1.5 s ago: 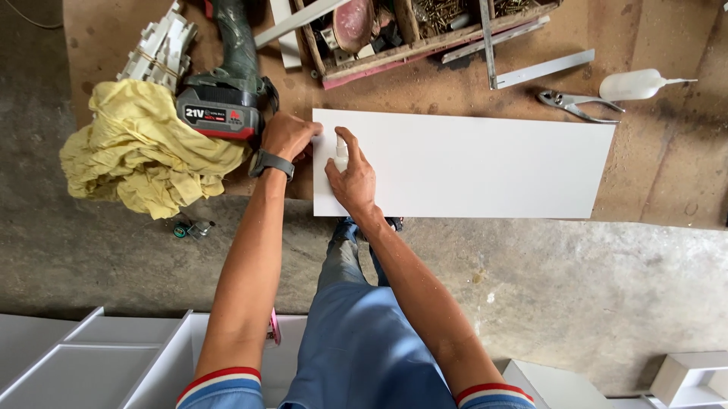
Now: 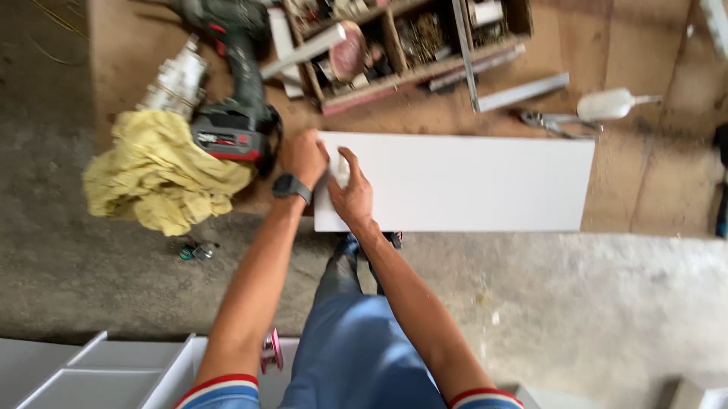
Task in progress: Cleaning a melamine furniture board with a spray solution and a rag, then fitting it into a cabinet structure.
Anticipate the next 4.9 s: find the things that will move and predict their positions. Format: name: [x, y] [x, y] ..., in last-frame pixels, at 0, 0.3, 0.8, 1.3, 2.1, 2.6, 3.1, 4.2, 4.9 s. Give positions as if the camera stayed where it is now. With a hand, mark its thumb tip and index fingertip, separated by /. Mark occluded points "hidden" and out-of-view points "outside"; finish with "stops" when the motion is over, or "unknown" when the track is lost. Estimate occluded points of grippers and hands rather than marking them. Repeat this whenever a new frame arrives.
small white spray bottle: [340, 169] [350, 170] [147, 218] outside outside hidden hidden [253, 228] [285, 172]
small folded white rag: hidden hidden hidden hidden outside outside outside [303, 310] [408, 185]
left hand: [318, 138]/[315, 140] [315, 170]/[309, 181] [153, 322]/[152, 314] outside outside unknown
right hand: [332, 178]/[343, 149] [337, 179]/[353, 147] [127, 231]/[135, 196] outside outside outside outside [320, 307]/[333, 303] [387, 192]/[410, 179]

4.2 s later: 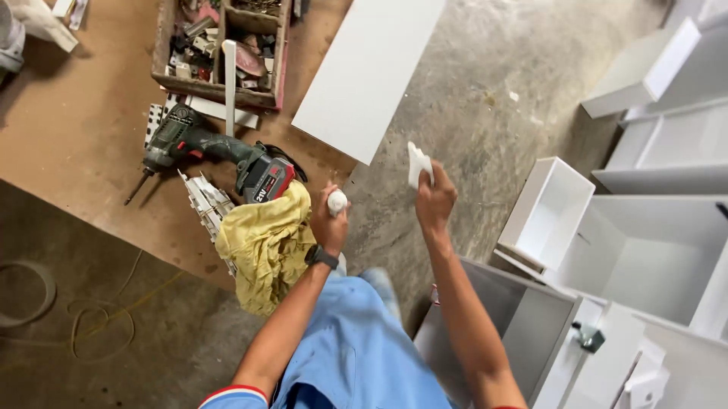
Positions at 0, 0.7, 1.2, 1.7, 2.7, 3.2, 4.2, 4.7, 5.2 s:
small white spray bottle: [337, 202] [304, 161] stops
small folded white rag: [419, 166] [361, 66] [344, 125] [351, 143] [344, 60] [361, 36] outside outside outside
left hand: [345, 203]/[334, 188] [315, 153]/[294, 160] [357, 176]/[357, 173] [365, 174]/[359, 163] [356, 160]/[343, 160] [359, 143]/[343, 135] [359, 157]/[341, 155] [360, 155]/[341, 154] [363, 137]/[342, 131]
right hand: [425, 173]/[426, 162] [358, 95]/[357, 71] [350, 145]/[328, 128] [359, 158]/[335, 147] [350, 92]/[341, 66] [364, 83]/[355, 60] outside outside outside

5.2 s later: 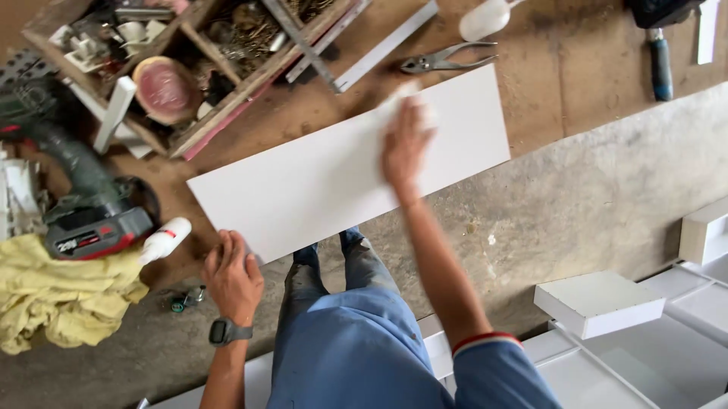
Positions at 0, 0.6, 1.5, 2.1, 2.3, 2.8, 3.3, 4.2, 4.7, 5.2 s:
small white spray bottle: [166, 240] [166, 240] [166, 240] [167, 237] [177, 252] [317, 240] [308, 278] [273, 212] stops
small folded white rag: [408, 108] [308, 140] [289, 162] [394, 141] [428, 131] [413, 146] stops
left hand: [250, 253]/[234, 230] [234, 283]/[240, 267] [223, 284]/[247, 261] [192, 219]/[161, 227] [201, 229]/[178, 237] [323, 240]/[307, 238] [244, 182]/[239, 180] [250, 177]/[245, 178] [248, 177]/[245, 179] [250, 179]/[250, 181]
right hand: [387, 129]/[401, 101] [302, 165]/[306, 137] [289, 193]/[282, 162] [391, 167]/[388, 137] [418, 143]/[426, 119] [312, 254]/[309, 216] [307, 275]/[321, 219] [270, 219]/[271, 183] [271, 216]/[274, 179] [272, 217]/[276, 179]

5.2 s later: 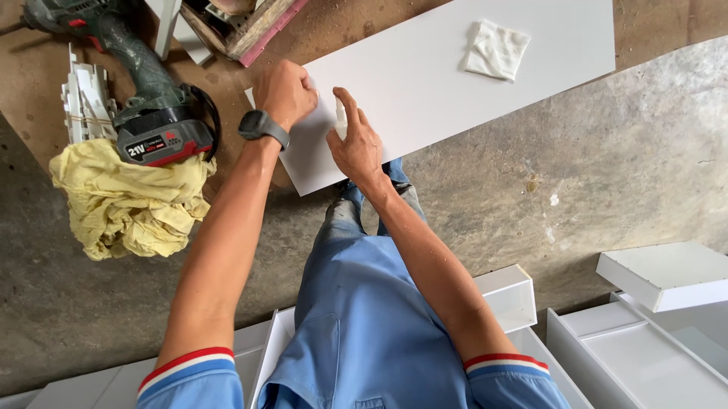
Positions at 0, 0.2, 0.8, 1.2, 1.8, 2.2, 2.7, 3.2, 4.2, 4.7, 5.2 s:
small white spray bottle: [340, 119] [341, 117] [333, 119] [336, 118] [332, 119] [334, 118] [334, 113] [334, 115] [334, 117] [323, 138] [320, 141]
left hand: [309, 94]/[310, 96] [315, 88]/[309, 92] [313, 94]/[308, 94] [315, 90]/[307, 93] [316, 87]/[310, 89] [313, 79]/[308, 83] [306, 91]/[303, 94] [308, 92]/[304, 95] [300, 99]/[298, 102] [293, 119]/[290, 123] [289, 124]/[289, 128]
right hand: [334, 133]/[339, 85] [335, 133]/[341, 85] [330, 136]/[331, 90] [333, 135]/[335, 88] [331, 136]/[331, 91] [330, 135]/[332, 90] [332, 135]/[333, 90] [331, 138]/[332, 93] [332, 139]/[329, 95] [325, 156]/[308, 120] [323, 157]/[305, 124]

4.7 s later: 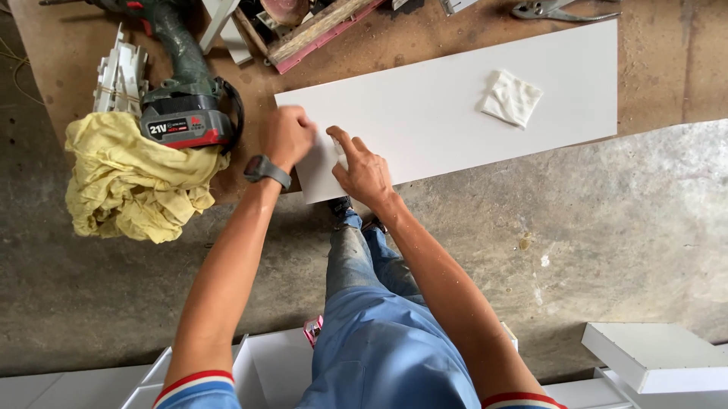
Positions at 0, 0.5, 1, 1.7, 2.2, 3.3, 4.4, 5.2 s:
small white spray bottle: [339, 152] [335, 155] [320, 156] [321, 154] [405, 137] [483, 194] [456, 143] [521, 130]
left hand: [313, 130]/[309, 132] [309, 133]/[308, 137] [298, 135]/[292, 139] [290, 131]/[288, 136] [346, 108]/[341, 110] [388, 116]/[379, 114] [431, 108]/[423, 109] [469, 81]/[458, 80]
right hand: [339, 167]/[329, 130] [336, 168]/[325, 133] [323, 167]/[308, 133] [326, 168]/[311, 133] [396, 148]/[411, 110] [471, 185]/[501, 159] [444, 159]/[462, 118] [503, 151]/[556, 99]

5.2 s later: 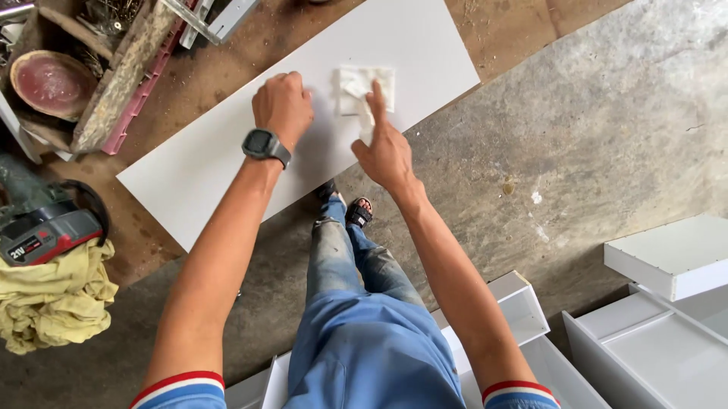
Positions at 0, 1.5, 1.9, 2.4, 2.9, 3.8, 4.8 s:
small white spray bottle: [366, 120] [307, 99] [313, 100] stops
left hand: [303, 85]/[292, 87] [283, 80]/[276, 88] [286, 75]/[278, 77] [289, 78]/[278, 76] [287, 84]/[277, 89] [290, 85]/[285, 95] [285, 87]/[283, 98]
right hand: [363, 145]/[381, 78] [303, 117]/[299, 68] [310, 118]/[311, 64] [311, 118]/[313, 64] [311, 118]/[312, 66] stops

